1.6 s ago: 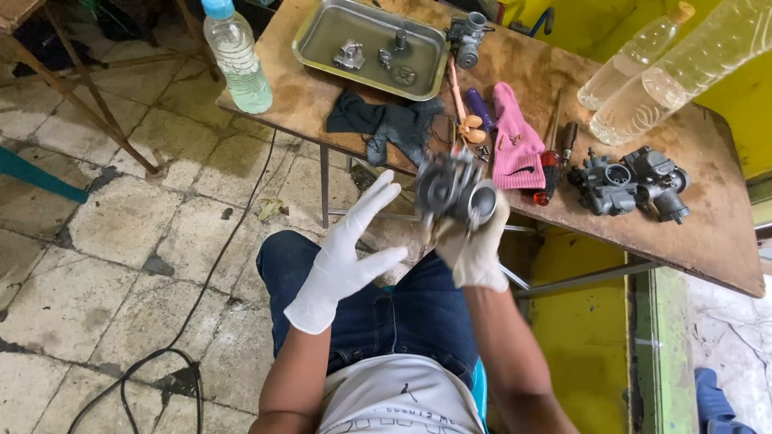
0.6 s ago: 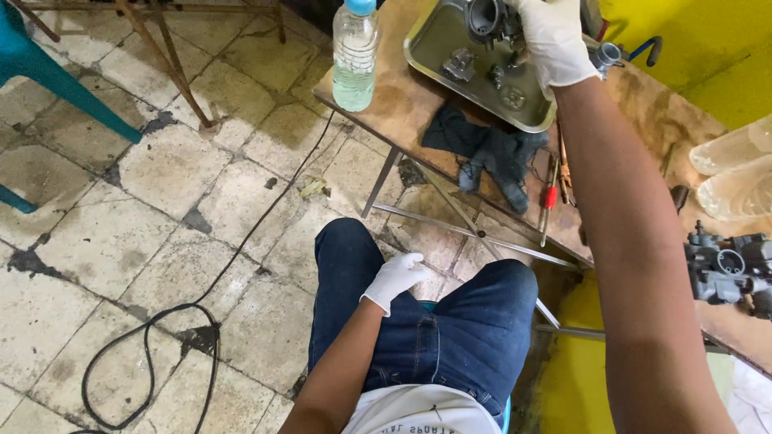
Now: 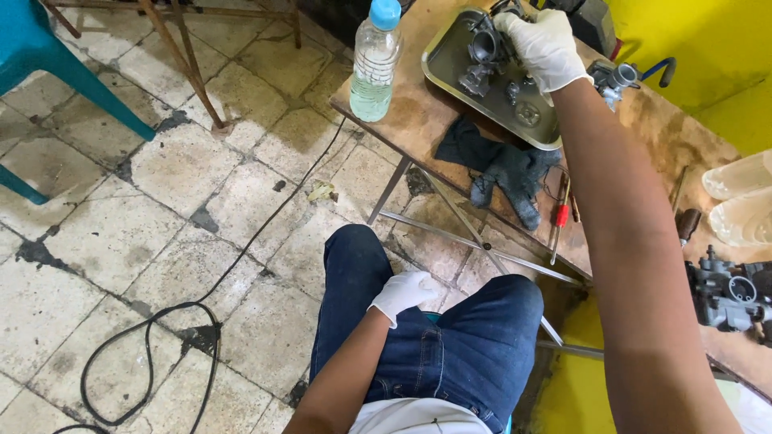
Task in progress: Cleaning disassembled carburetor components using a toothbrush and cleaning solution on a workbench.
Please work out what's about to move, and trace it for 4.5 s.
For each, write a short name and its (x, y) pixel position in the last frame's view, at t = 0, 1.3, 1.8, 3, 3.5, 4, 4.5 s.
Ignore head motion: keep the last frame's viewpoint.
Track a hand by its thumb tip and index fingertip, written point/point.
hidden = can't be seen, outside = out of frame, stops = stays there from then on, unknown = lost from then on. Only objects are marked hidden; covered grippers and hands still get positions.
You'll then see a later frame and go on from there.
silver carburetor body: (492, 39) (478, 46) stops
left hand: (436, 294)/(429, 274) (438, 300)/(427, 284) (434, 299)/(425, 284) (434, 299)/(425, 285) (437, 300)/(427, 285) (443, 302)/(431, 286) (446, 311)/(432, 294)
right hand: (496, 20)/(512, 32) (644, 178)/(637, 162) (655, 210)/(652, 196) (619, 224)/(634, 217) stops

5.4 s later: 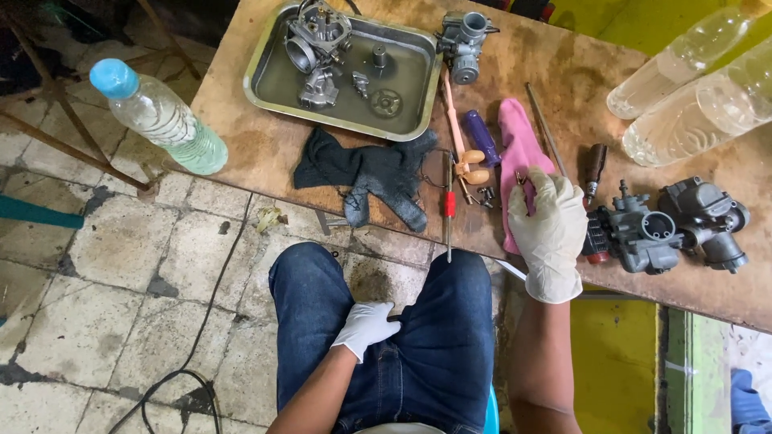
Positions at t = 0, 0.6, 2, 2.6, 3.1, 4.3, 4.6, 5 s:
round metal carburetor cap: (385, 102) (385, 102) (385, 102) (385, 102) (385, 102) (385, 102) (392, 100) (407, 86)
left hand: (403, 323)/(393, 309) (395, 314)/(385, 302) (390, 309)/(378, 292) (371, 279)/(377, 270) (390, 162)/(391, 137) (369, 107)/(388, 109) (378, 116)/(387, 99) (398, 106)/(403, 65)
right hand: (518, 193)/(529, 174) (518, 193)/(529, 173) (493, 142)/(489, 111) (490, 173)/(494, 142) (503, 176)/(504, 151) (503, 185)/(506, 159) stops

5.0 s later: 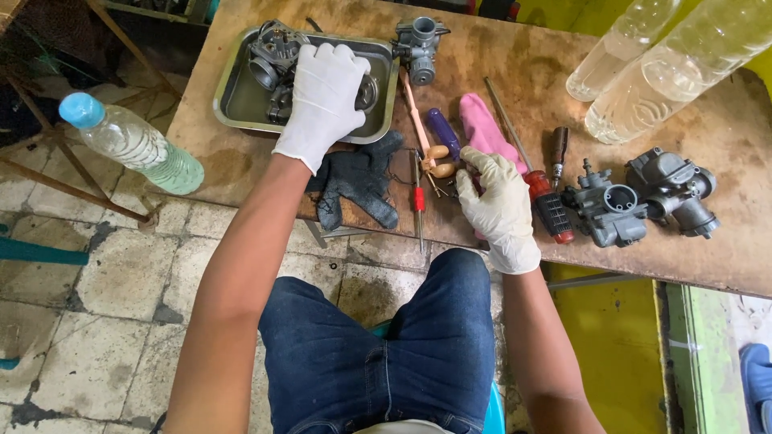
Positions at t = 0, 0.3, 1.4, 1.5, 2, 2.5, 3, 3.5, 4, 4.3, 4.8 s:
round metal carburetor cap: (367, 93) (364, 85) (354, 97) (352, 97) (352, 98) (351, 99) (351, 114) (348, 117) (346, 141) stops
left hand: (361, 113)/(359, 73) (357, 103)/(358, 64) (350, 118)/(352, 77) (349, 117)/(351, 76) (347, 116)/(351, 76) (353, 116)/(349, 74) (352, 129)/(350, 91) (350, 132)/(344, 95) (352, 162)/(344, 118) stops
right hand: (463, 175)/(465, 152) (466, 173)/(467, 151) (517, 168)/(516, 143) (513, 169)/(511, 146) (514, 174)/(508, 150) (510, 175)/(504, 151) (487, 168)/(488, 167) (496, 155)/(469, 101) (491, 166)/(501, 157) (491, 166)/(503, 159) (469, 179)/(472, 164)

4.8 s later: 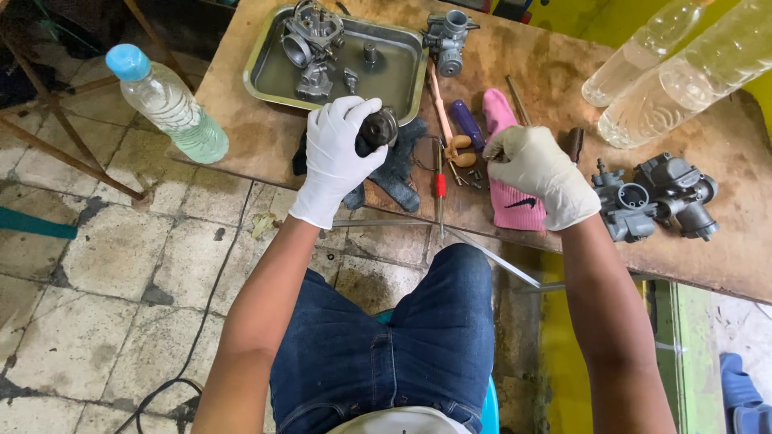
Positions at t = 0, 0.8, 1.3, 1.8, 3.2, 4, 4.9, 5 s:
round metal carburetor cap: (379, 128) (381, 130) (375, 140) (378, 148) (380, 157) stops
peach toothbrush: (438, 104) (438, 104) (438, 104) (438, 104) (441, 83) (407, 79) (418, 119) (414, 141)
small brass jets: (497, 156) (491, 149) (470, 171) hidden hidden hidden hidden hidden
left hand: (381, 150)/(380, 103) (384, 151)/(381, 104) (381, 163)/(374, 115) (383, 169)/(380, 126) (394, 170)/(383, 138) (393, 169)/(383, 134) (386, 179)/(377, 137) (387, 178)/(375, 138)
right hand: (486, 172)/(489, 159) (491, 161)/(490, 144) (479, 168)/(471, 154) (462, 150)/(464, 137) (443, 96)/(446, 112) (423, 80)/(416, 74) (438, 139)/(424, 119) (435, 162)/(417, 142)

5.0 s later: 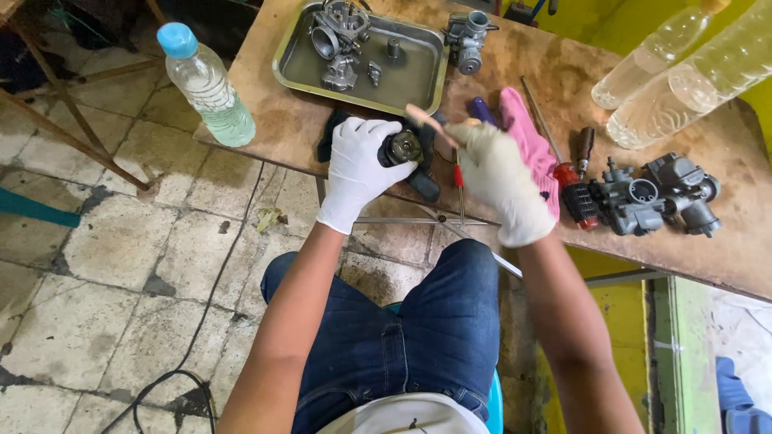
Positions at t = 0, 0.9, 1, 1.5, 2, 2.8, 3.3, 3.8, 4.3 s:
peach toothbrush: (442, 131) (434, 160) (425, 154) (423, 167) (419, 152) (420, 153) (417, 159) (414, 169) (429, 168)
right hand: (458, 154)/(442, 133) (456, 190)/(444, 167) (444, 180)/(432, 160) (442, 195)/(429, 177) (436, 176)/(427, 160) (435, 177)/(427, 159) (438, 187)/(427, 166) (436, 197)/(426, 177) (451, 198)/(439, 172)

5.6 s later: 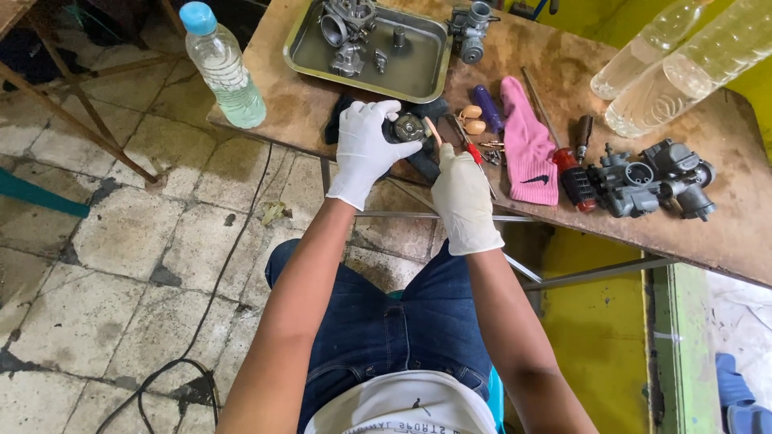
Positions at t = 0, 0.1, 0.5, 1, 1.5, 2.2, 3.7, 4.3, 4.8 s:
peach toothbrush: (439, 143) (440, 144) (440, 146) (445, 161) (429, 162) (436, 140) (430, 122) (439, 117) (442, 107)
left hand: (420, 148)/(400, 108) (419, 148)/(400, 108) (419, 147)/(401, 108) (406, 131)/(403, 109) (407, 135)/(403, 108) (397, 138)/(404, 108) (399, 154)/(403, 104) (405, 159)/(405, 105) (409, 165)/(407, 109)
right hand: (447, 169)/(447, 150) (447, 174)/(447, 154) (449, 179)/(449, 153) (455, 184)/(453, 168) (448, 182)/(439, 165) (453, 167)/(444, 146) (437, 143)/(437, 122) (441, 144)/(440, 129) (426, 136)/(431, 128)

